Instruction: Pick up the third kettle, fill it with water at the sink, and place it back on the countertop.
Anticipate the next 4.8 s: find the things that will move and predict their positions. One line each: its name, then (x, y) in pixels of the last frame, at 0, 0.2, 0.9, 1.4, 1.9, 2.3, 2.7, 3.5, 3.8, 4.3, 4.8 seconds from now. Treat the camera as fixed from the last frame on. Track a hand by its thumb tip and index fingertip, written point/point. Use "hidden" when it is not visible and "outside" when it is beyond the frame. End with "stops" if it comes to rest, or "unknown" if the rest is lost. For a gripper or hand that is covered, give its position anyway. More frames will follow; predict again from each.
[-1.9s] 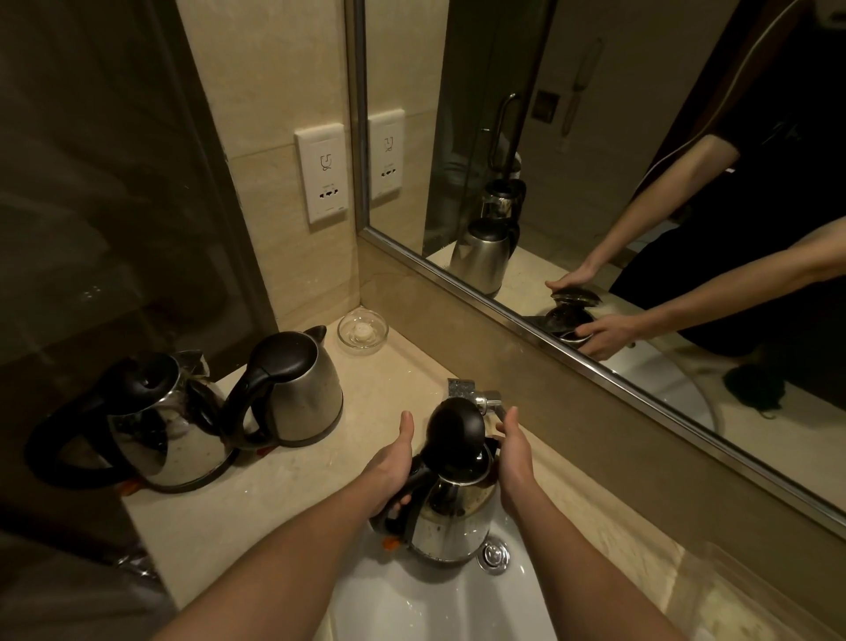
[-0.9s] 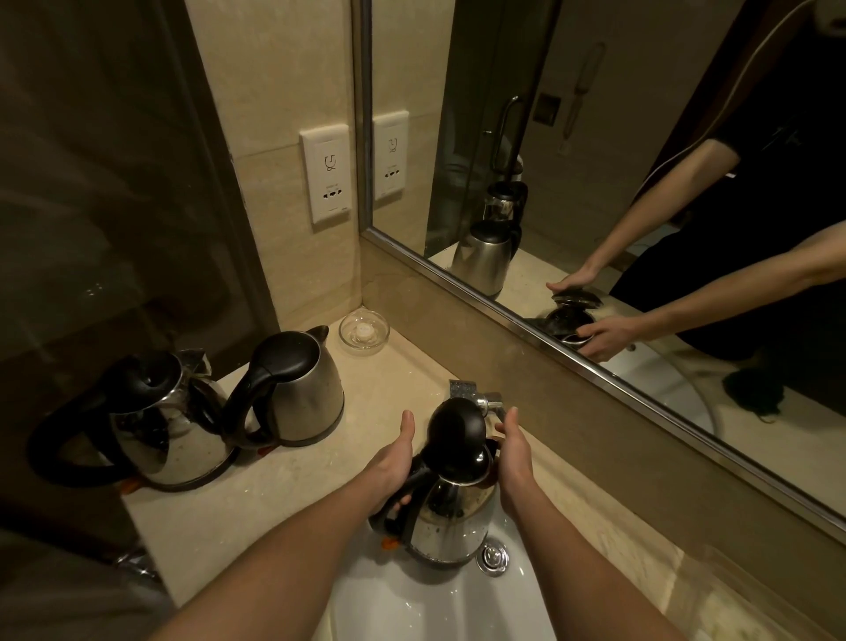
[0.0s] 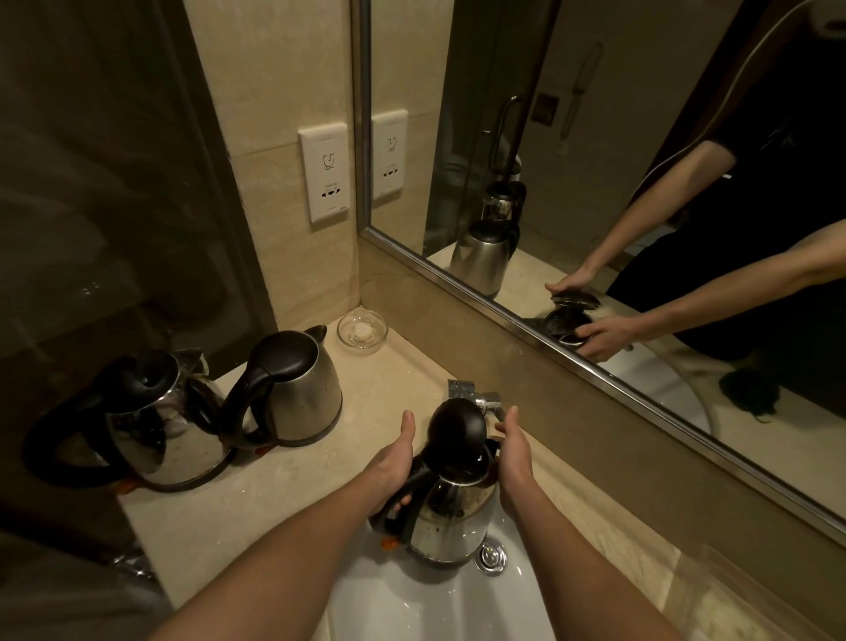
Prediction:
left hand: (413, 409)/(414, 480) (412, 411)/(415, 480) (414, 411)/(426, 483) (414, 411)/(415, 481) (414, 407)/(420, 479) (411, 410)/(424, 478) (413, 415)/(415, 463) (415, 412)/(417, 483) (413, 411)/(412, 477) (408, 409)/(411, 470) (407, 411)/(412, 466)

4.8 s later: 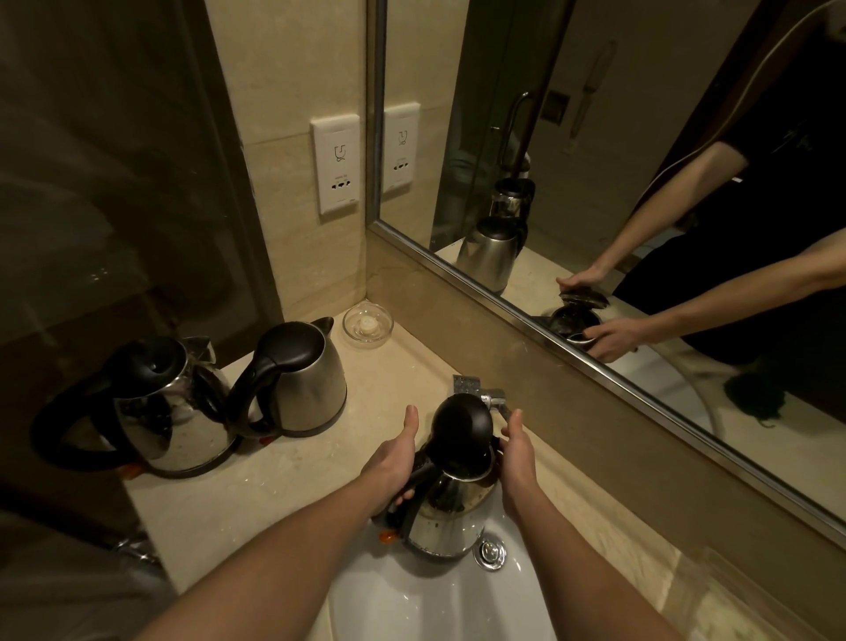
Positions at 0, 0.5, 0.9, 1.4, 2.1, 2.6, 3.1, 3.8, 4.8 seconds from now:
left hand: (412, 405)/(415, 460) (418, 402)/(429, 466) (421, 403)/(426, 477) (418, 404)/(423, 477) (417, 403)/(425, 475) (419, 406)/(423, 481) (418, 407)/(415, 471) (416, 406)/(424, 477) (413, 405)/(417, 466)

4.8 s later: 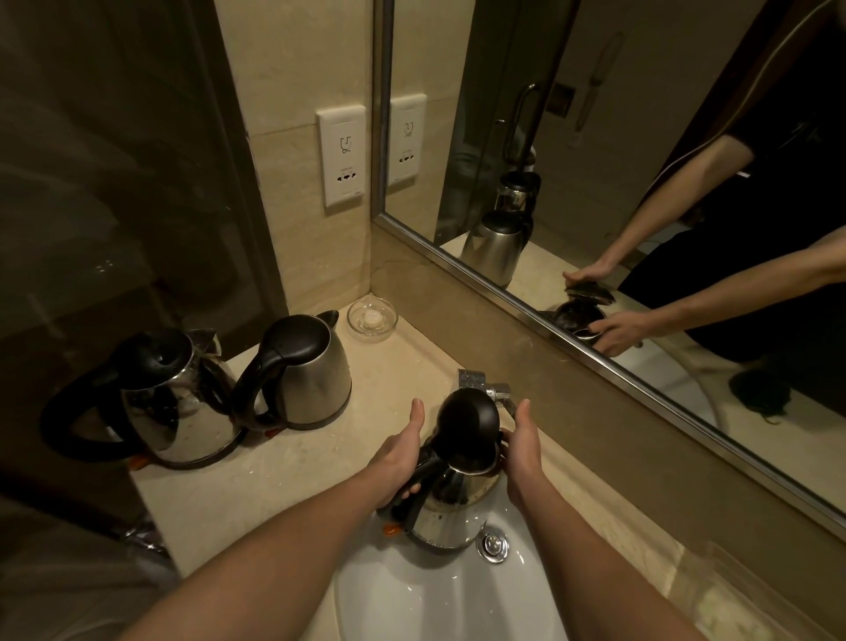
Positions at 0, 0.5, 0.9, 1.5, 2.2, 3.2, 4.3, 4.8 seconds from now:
shiny steel kettle with black lid: (455, 486) (454, 485) (453, 485) (451, 486) (458, 527) (389, 548) (264, 515) (267, 516)
left hand: (419, 399)/(421, 460) (419, 397)/(418, 458) (419, 395)/(432, 453) (419, 394)/(422, 457) (437, 425)/(426, 477) (311, 436)/(354, 490) (143, 443)/(214, 468) (184, 452)/(213, 508)
right hand: (525, 399)/(509, 407) (525, 399)/(513, 410) (524, 400)/(512, 410) (524, 399)/(510, 409) (522, 426)/(505, 437) (460, 453)/(453, 469) (314, 417)/(320, 432) (309, 434)/(323, 442)

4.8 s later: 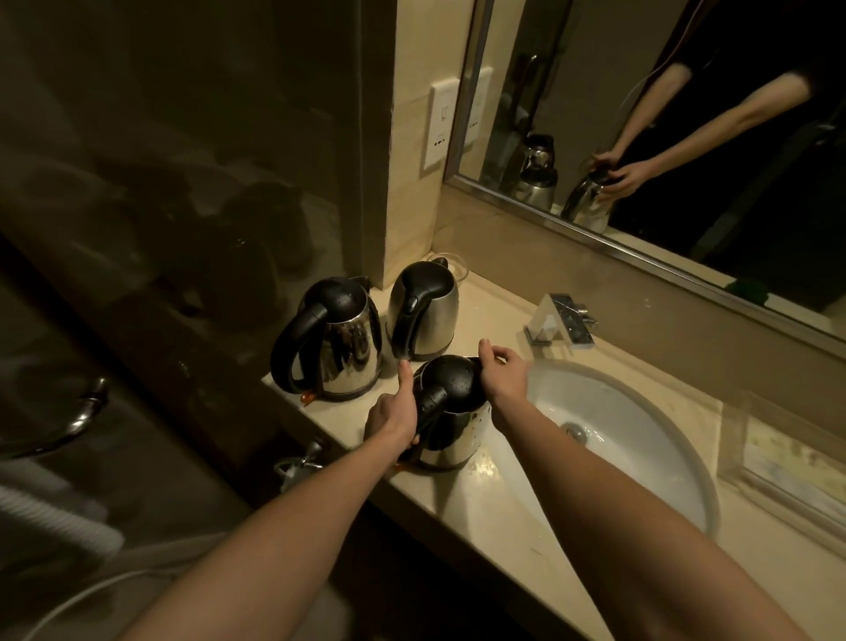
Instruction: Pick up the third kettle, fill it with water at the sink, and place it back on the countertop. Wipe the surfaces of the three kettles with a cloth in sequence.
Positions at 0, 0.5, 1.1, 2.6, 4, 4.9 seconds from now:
shiny steel kettle with black lid: (447, 412) (448, 413) (457, 434) (461, 413) (449, 414) (451, 406)
dark green cloth: hidden hidden (769, 635) (743, 616) (492, 426) (458, 431)
left hand: (404, 359)/(411, 409) (414, 362)/(410, 412) (505, 378)/(465, 381) (658, 482)/(599, 464) (416, 354)/(403, 385) (410, 360)/(415, 411)
right hand: (484, 339)/(484, 349) (501, 363)/(503, 369) (567, 404)/(573, 405) (759, 590)/(735, 628) (530, 393)/(502, 415) (498, 406)/(470, 418)

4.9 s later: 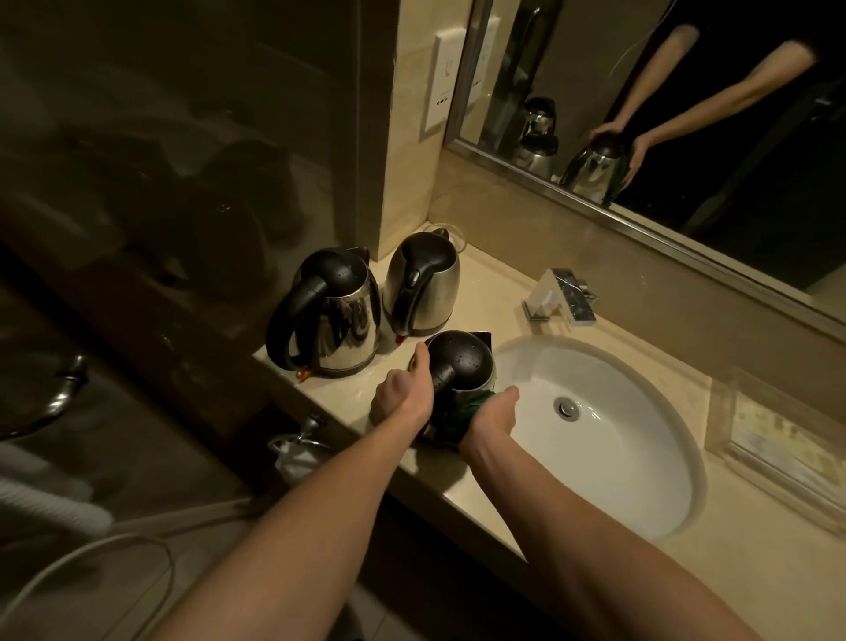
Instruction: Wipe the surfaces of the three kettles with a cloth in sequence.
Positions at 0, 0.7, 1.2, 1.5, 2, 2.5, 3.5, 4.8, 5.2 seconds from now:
dark green cloth: (468, 411) (468, 406) (464, 407) (458, 409) (466, 395) (463, 420) (461, 408) (481, 393) (483, 395)
left hand: (416, 337)/(417, 388) (420, 338)/(414, 385) (415, 339)/(420, 386) (402, 347)/(424, 380) (409, 345)/(418, 388) (401, 344)/(410, 374) (409, 333)/(408, 370) (389, 327)/(399, 360) (397, 317)/(401, 356)
right hand: (505, 384)/(473, 395) (505, 373)/(470, 384) (509, 384)/(476, 395) (508, 382)/(476, 396) (508, 372)/(477, 382) (508, 398)/(478, 410) (505, 388)/(475, 400) (517, 362)/(495, 377) (519, 361)/(498, 379)

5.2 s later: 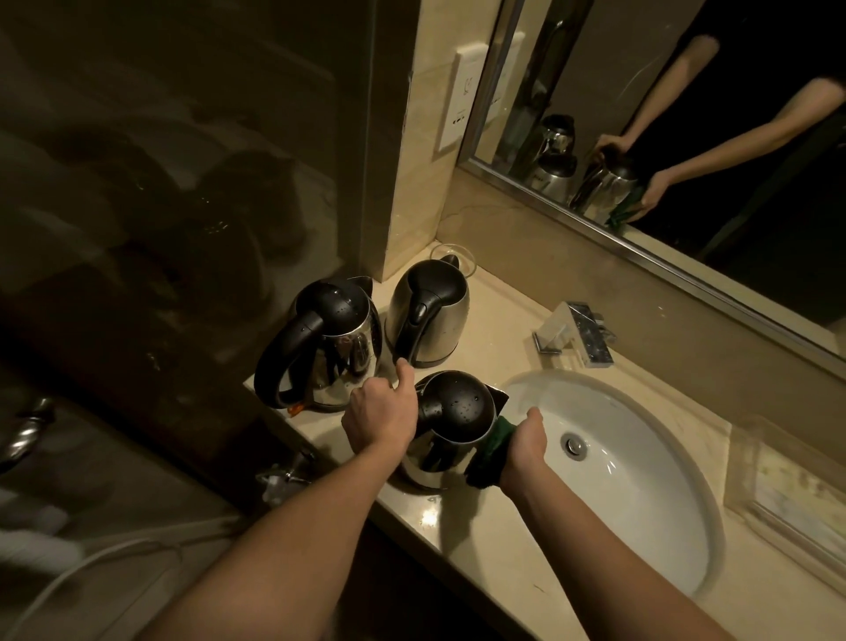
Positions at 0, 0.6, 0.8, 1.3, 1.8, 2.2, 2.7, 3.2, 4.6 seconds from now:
dark green cloth: (490, 453) (502, 447) (501, 443) (506, 410) (502, 396) (487, 384) (491, 387) (465, 377) (454, 370)
right hand: (530, 409)/(506, 424) (529, 395)/(499, 420) (529, 387)/(489, 415) (510, 354)/(474, 393) (504, 337)/(468, 383) (477, 326)/(452, 372) (478, 334)/(450, 382) (445, 336)/(435, 381) (421, 332)/(415, 371)

